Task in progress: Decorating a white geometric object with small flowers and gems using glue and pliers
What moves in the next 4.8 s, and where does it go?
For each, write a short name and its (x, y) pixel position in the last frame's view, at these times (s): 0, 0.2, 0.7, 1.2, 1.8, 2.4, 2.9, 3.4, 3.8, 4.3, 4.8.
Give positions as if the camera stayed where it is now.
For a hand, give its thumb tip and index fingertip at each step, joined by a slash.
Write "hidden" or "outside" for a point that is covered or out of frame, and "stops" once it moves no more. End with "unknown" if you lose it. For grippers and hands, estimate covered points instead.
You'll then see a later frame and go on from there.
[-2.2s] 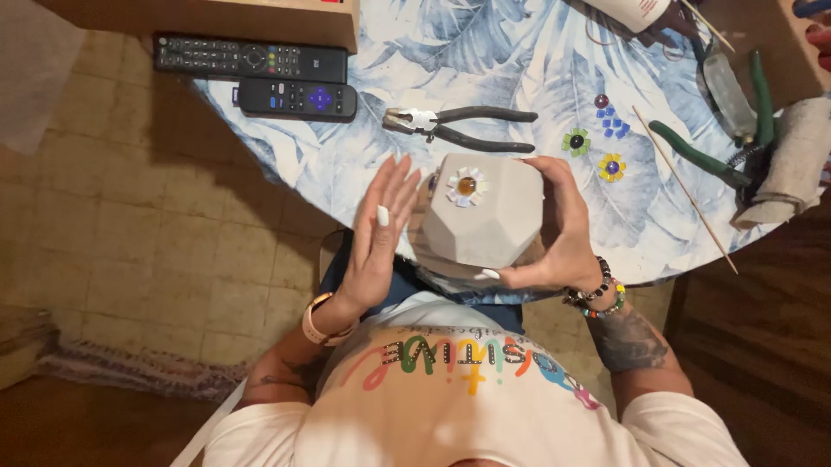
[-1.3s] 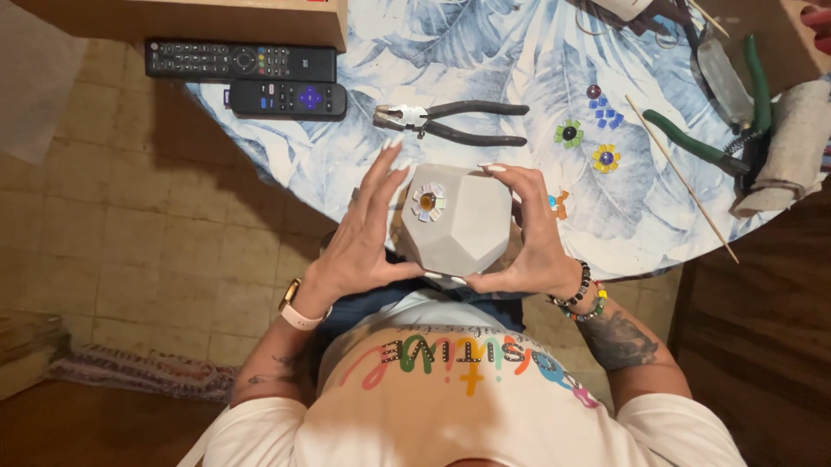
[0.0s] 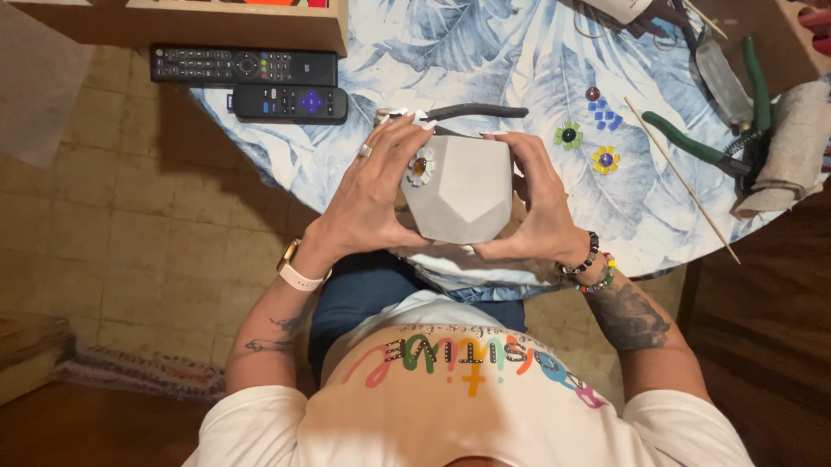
white geometric pot with flower decoration: (458, 188) (459, 182) (465, 166) (468, 161) (464, 162) (463, 176) (467, 187) stops
left hand: (444, 243)/(433, 130) (443, 238)/(438, 124) (444, 222)/(417, 96) (458, 218)/(426, 102) (446, 211)/(411, 90) (453, 231)/(404, 101) (457, 250)/(406, 122) (458, 248)/(402, 118) (459, 250)/(407, 121) stops
right hand: (465, 244)/(497, 138) (468, 237)/(504, 132) (472, 227)/(508, 116) (474, 217)/(510, 116) (468, 217)/(512, 107) (471, 237)/(510, 125) (475, 246)/(507, 135) (480, 243)/(513, 131) (481, 246)/(517, 135) stops

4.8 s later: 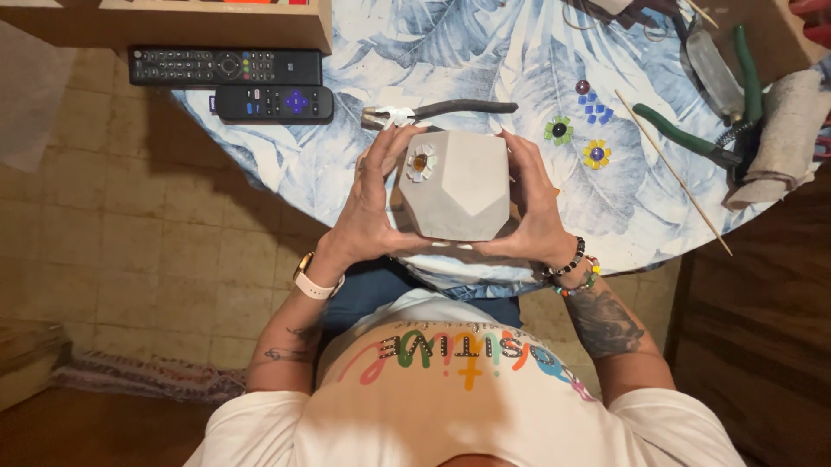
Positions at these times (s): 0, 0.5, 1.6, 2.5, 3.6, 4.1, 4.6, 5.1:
white geometric pot with flower decoration: (454, 184) (460, 179) (460, 173) (459, 163) (453, 151) (445, 148) stops
left hand: (447, 250)/(391, 123) (447, 228)/(402, 116) (421, 218)/(378, 139) (443, 233)/(392, 158) (431, 205)/(402, 149) (420, 204)/(383, 149) stops
right hand: (466, 245)/(506, 133) (465, 235)/(509, 125) (470, 230)/(514, 121) (467, 218)/(509, 106) (462, 204)/(509, 98) (450, 205)/(494, 90) stops

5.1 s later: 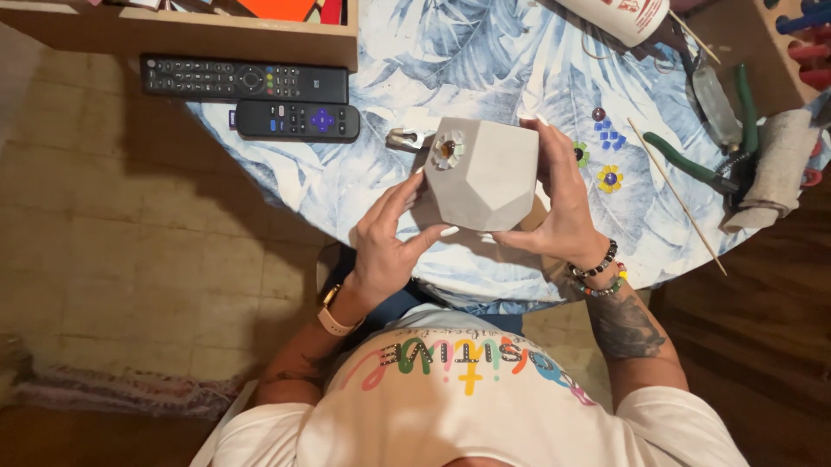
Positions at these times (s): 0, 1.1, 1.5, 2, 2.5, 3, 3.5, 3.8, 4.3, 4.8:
white geometric pot with flower decoration: (483, 173) (489, 174) (486, 173) (484, 174) (492, 175) (494, 178) (492, 180) (491, 180) (491, 179) (501, 184)
left hand: (450, 228)/(416, 171) (412, 173)/(406, 142) (414, 180)/(404, 134) (407, 188)/(392, 141) (409, 190)/(392, 146) (415, 192)/(393, 146) (418, 194)/(403, 147) (418, 194)/(397, 144) (416, 195)/(396, 145) (421, 201)/(401, 148)
right hand: (487, 233)/(541, 120) (484, 229)/(551, 124) (483, 227)/(550, 119) (476, 228)/(540, 123) (489, 230)/(552, 129) (488, 229)/(560, 128) (489, 230)/(551, 131) (490, 230)/(548, 132) (485, 231)/(550, 128) (491, 235)/(564, 134)

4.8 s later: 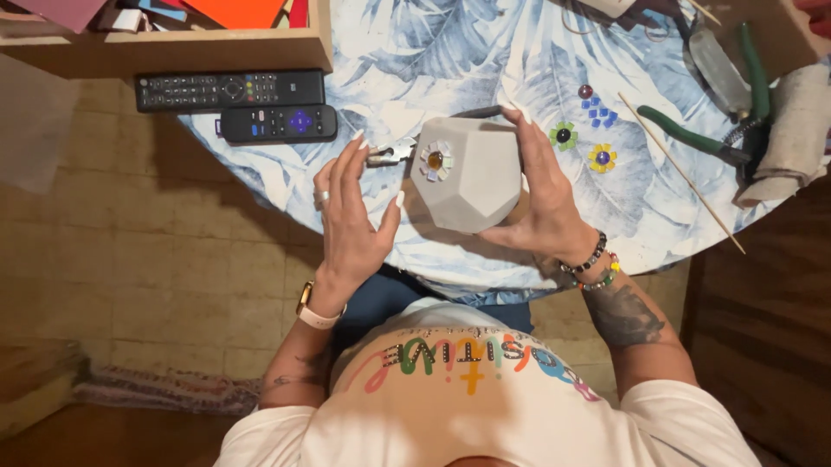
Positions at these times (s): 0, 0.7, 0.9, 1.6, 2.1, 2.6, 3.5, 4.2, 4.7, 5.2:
white geometric pot with flower decoration: (467, 173) (470, 167) (490, 168) (467, 182) (461, 181) (460, 182) (464, 177) stops
left hand: (396, 196)/(367, 145) (398, 195)/(371, 149) (385, 210)/(349, 155) (400, 233)/(406, 192) (409, 236)/(403, 188) (435, 247)/(408, 183) (442, 243)/(412, 186) (429, 247)/(401, 191) (429, 256)/(378, 212) (441, 259)/(400, 219)
right hand: (466, 225)/(522, 116) (471, 217)/(523, 115) (485, 224)/(549, 113) (470, 233)/(519, 128) (462, 233)/(508, 125) (460, 236)/(509, 128) (466, 233)/(515, 114) (482, 281)/(566, 139) (531, 226)/(622, 133) (626, 179)/(591, 165)

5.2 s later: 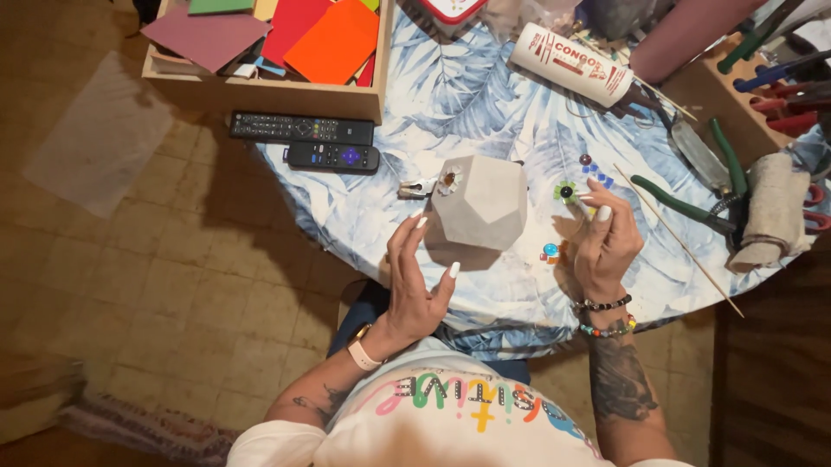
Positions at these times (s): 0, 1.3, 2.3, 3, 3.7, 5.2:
left hand: (455, 267)/(425, 224) (443, 244)/(418, 206) (442, 246)/(433, 206) (436, 249)/(419, 214) (431, 246)/(418, 220) (433, 236)/(420, 214)
right hand: (612, 208)/(585, 199) (600, 219)/(610, 201) (638, 224)/(647, 209) (626, 214)/(631, 201) (614, 200)/(634, 195) (602, 194)/(602, 191)

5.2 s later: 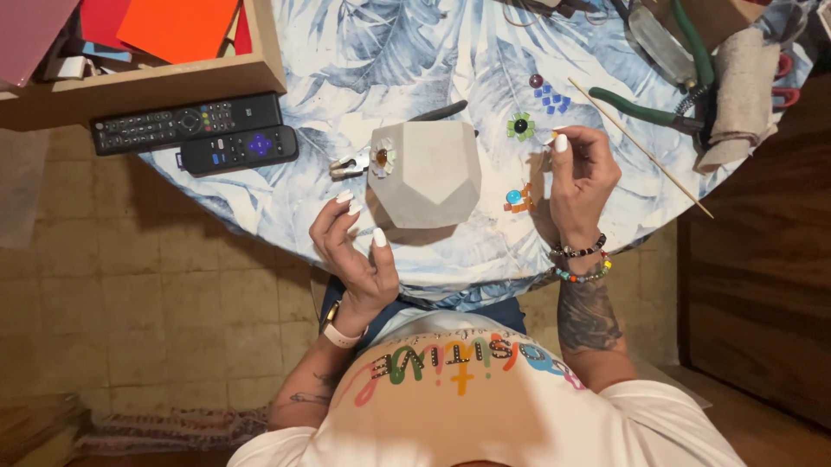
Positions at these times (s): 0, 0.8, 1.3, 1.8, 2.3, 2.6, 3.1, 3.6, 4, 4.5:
round black gem: (519, 126) (519, 126) (519, 126) (519, 126) (519, 126) (519, 126) (519, 126) (521, 126) (524, 128) (568, 150)
left hand: (379, 236)/(358, 214) (378, 229)/(358, 209) (375, 232)/(356, 212) (375, 230)/(357, 209) (375, 230)/(355, 210) (375, 229)/(355, 209) (376, 227)/(356, 208) (373, 229)/(355, 209) (370, 234)/(353, 215) (414, 304)/(413, 290)
right hand: (560, 138)/(560, 132) (535, 134)/(535, 126) (525, 137)/(533, 125) (616, 104)/(601, 94) (591, 146)/(589, 134) (584, 145)/(583, 136) (554, 142)/(554, 128) (531, 133)/(531, 121) (526, 136)/(536, 124) (565, 159)/(574, 151)

